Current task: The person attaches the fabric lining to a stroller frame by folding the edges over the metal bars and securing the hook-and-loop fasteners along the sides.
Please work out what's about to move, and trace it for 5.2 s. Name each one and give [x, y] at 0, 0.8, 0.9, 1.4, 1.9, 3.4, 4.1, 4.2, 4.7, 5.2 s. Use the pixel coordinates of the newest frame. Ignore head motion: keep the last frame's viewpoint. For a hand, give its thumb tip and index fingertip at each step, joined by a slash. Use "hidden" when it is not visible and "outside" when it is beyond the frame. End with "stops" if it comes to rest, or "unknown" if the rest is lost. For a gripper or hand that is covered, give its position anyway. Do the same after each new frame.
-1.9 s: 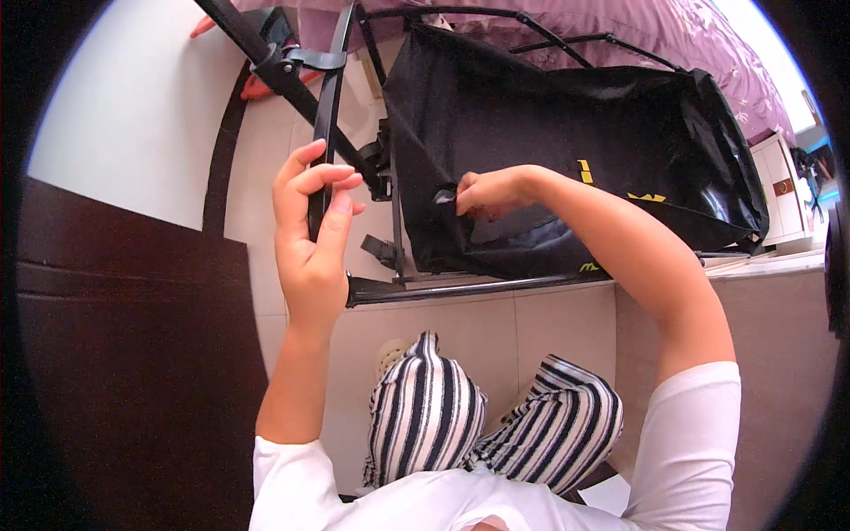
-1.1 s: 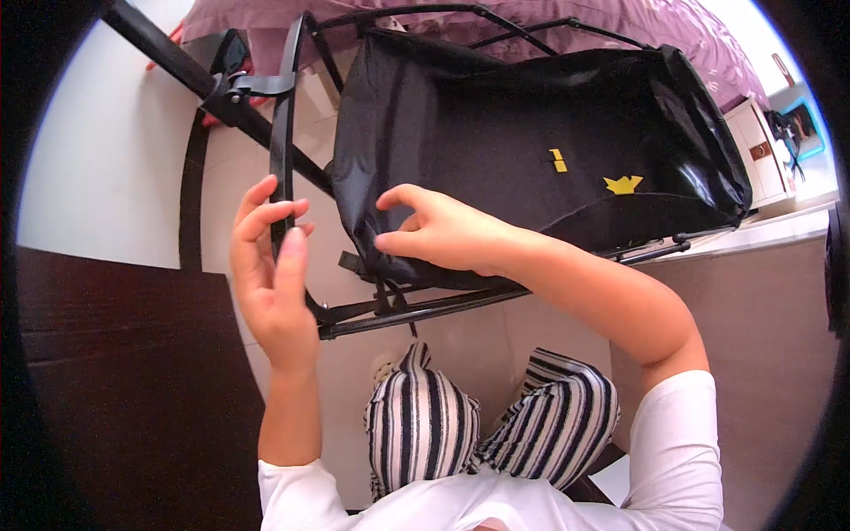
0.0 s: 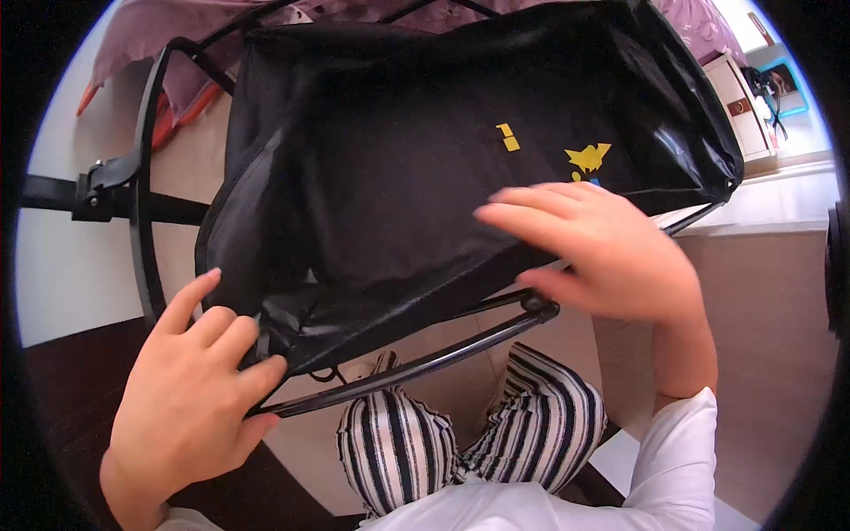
black fabric stroller lining: [445, 179] [379, 194] [339, 186] [345, 194] [358, 185] [296, 214] [437, 163] [465, 160] [471, 158] [452, 162]
left hand: [270, 424]/[270, 380] [213, 337]/[222, 317] [203, 333]/[211, 310] [156, 299]/[136, 280] [279, 349]/[284, 323] [196, 348]/[215, 340] [199, 368]/[213, 358] [200, 347]/[214, 337] [199, 335]/[219, 329] [219, 298]/[234, 288]
right hand: [537, 276]/[517, 240] [478, 316]/[416, 274] [362, 347]/[283, 354] [258, 320]/[266, 307] [233, 291]/[235, 282] [266, 404]/[245, 395] [243, 459]/[229, 438] [228, 446]/[222, 422] [236, 431]/[233, 413] [359, 341]/[329, 329]

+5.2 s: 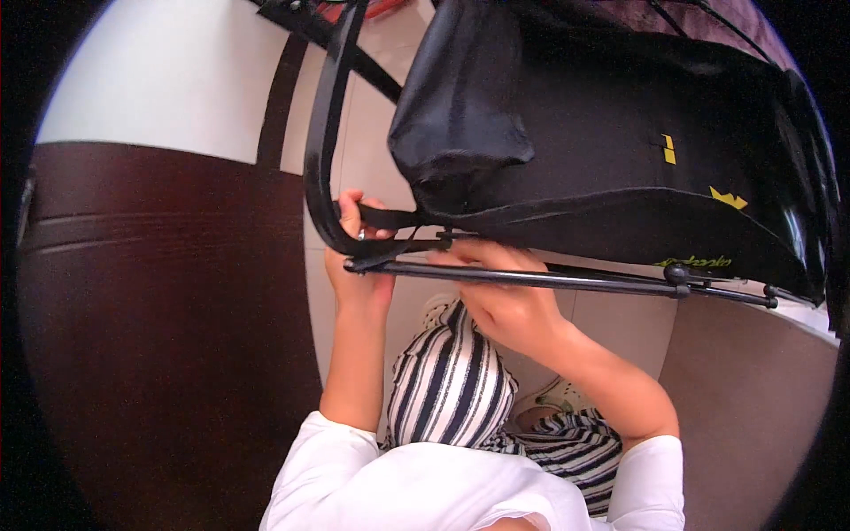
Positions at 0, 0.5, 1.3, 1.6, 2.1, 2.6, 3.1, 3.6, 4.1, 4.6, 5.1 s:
black fabric stroller lining: [611, 153] [606, 155] [584, 154] [576, 151] [574, 158] [577, 156] [591, 155] stops
left hand: [339, 198]/[358, 194] [350, 201]/[362, 193] [390, 241]/[386, 230] [378, 251]/[391, 245] [405, 282]/[400, 272] [396, 287]/[406, 271] [428, 283]/[411, 257] [429, 265]/[418, 245] [427, 257]/[409, 228] [431, 251]/[420, 242] [425, 253]/[423, 242]
right hand: [465, 287]/[443, 264] [459, 277]/[447, 266] [420, 292]/[403, 259] [421, 291]/[409, 267] [448, 292]/[428, 281] [455, 289]/[431, 278] [479, 294]/[463, 281] [491, 292]/[477, 275] [484, 311]/[456, 296] [484, 308]/[447, 282] [469, 307]/[446, 281]

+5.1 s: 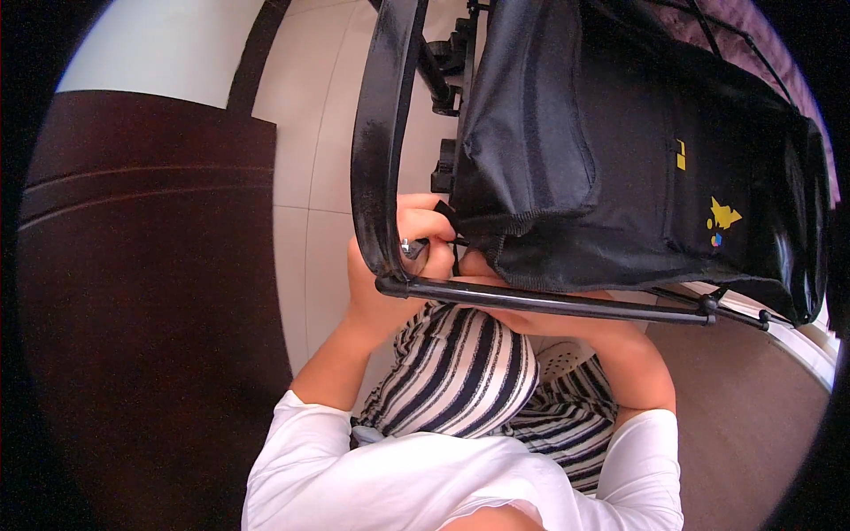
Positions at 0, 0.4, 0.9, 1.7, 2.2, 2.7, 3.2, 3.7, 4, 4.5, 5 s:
black fabric stroller lining: [637, 153] [633, 163] [610, 173] [618, 159] [606, 150] [675, 167] [730, 156] [706, 140] [761, 162] [757, 138] [771, 127]
left hand: [438, 235]/[440, 223] [439, 260]/[439, 235] [423, 247]/[470, 231] [457, 247]/[496, 230] [436, 228]/[447, 223] [441, 227]/[444, 220] [263, 128]/[299, 90] [490, 117]/[552, 103] unknown
right hand: [478, 296]/[455, 266] [455, 310]/[435, 290] [480, 316]/[462, 319] [459, 260]/[484, 257] [468, 281]/[441, 272] [499, 289]/[486, 249] [676, 285]/[648, 231] [605, 34]/[610, 20] outside outside outside

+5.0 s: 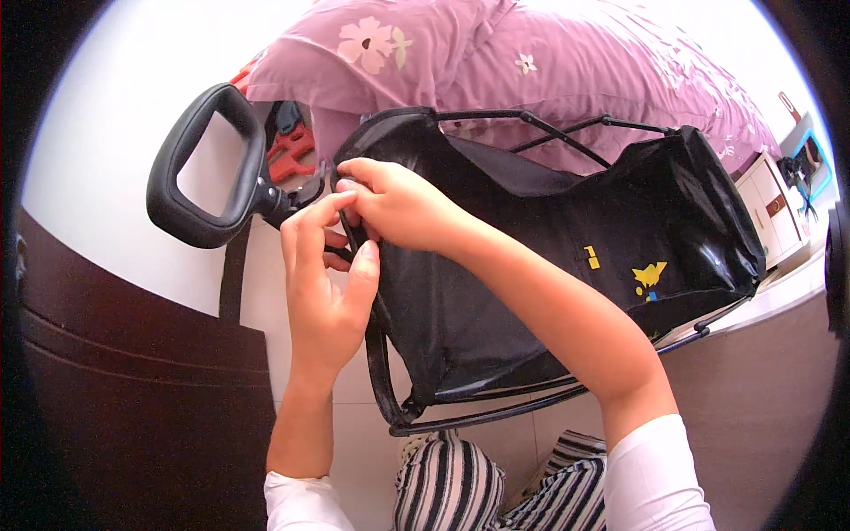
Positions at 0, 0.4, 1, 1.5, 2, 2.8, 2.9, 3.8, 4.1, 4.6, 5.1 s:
black fabric stroller lining: [545, 259] [533, 247] [486, 240] [482, 248] [468, 256] [497, 253] [505, 250] [536, 261] [541, 260] [553, 254] [532, 253]
left hand: [368, 248]/[349, 199] [349, 274]/[351, 217] [375, 325]/[373, 287] [369, 339]/[386, 303] [358, 376]/[381, 334] [383, 240]/[417, 228] [388, 236]/[421, 230] [374, 231]/[400, 222] [379, 236]/[406, 228] [359, 163]/[372, 140] [359, 169]/[369, 171]
right hand: [339, 188]/[339, 174] [420, 113]/[423, 84] [370, 116]/[370, 119] [353, 155]/[357, 159] [346, 191]/[338, 188] [382, 144]/[383, 110] [390, 215]/[405, 171] [390, 228]/[392, 200] [385, 229]/[386, 196] [348, 167]/[374, 133] [376, 182]/[392, 148]

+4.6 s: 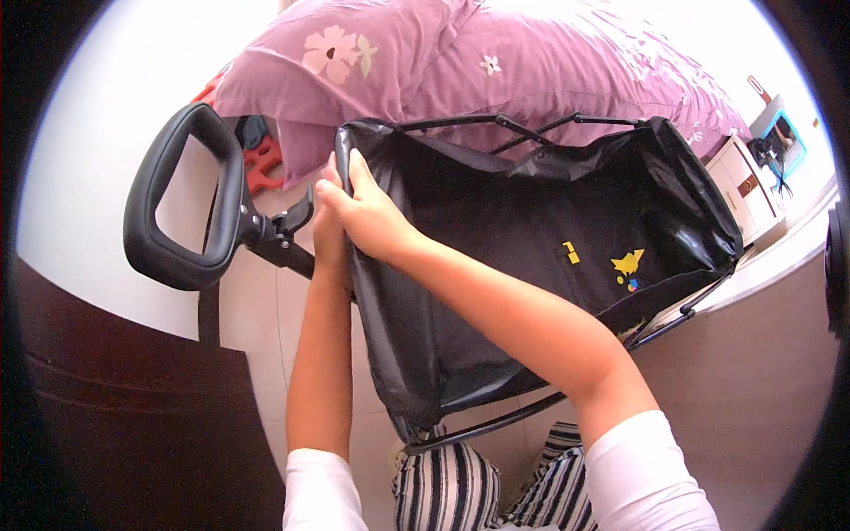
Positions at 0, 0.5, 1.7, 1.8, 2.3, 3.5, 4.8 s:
black fabric stroller lining: [531, 252] [517, 253] [461, 284] [465, 286] [508, 274] [523, 272] [513, 265]
left hand: [329, 175]/[341, 151] [329, 181]/[340, 182] [380, 246]/[398, 243] [381, 249]/[398, 241] [355, 256]/[377, 245] [335, 256]/[361, 244] [347, 260]/[376, 254]
right hand: [318, 179]/[342, 143] [348, 193]/[362, 158] [386, 285]/[393, 226] [384, 296]/[392, 232] [383, 309]/[392, 250] [373, 314]/[380, 259] [376, 314]/[364, 255]

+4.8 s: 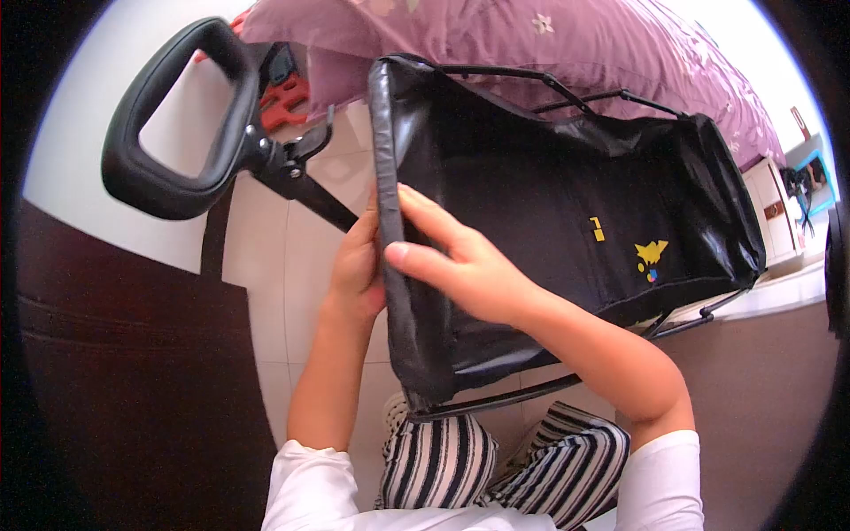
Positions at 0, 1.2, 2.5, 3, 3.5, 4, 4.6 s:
black fabric stroller lining: [551, 226] [429, 264] [444, 255] [452, 250] [432, 259] [441, 257] [462, 236]
left hand: [368, 195]/[400, 192] [414, 219]/[418, 201] [447, 194]/[456, 186] [434, 192]/[441, 184] [416, 195]/[427, 188] [416, 196]/[427, 189] [412, 201]/[420, 197]
right hand: [395, 256]/[388, 191] [422, 179]/[424, 149] [495, 273]/[411, 146] [454, 159]/[459, 148] [400, 166]/[411, 134] [431, 168]/[442, 149] [458, 176]/[454, 161]

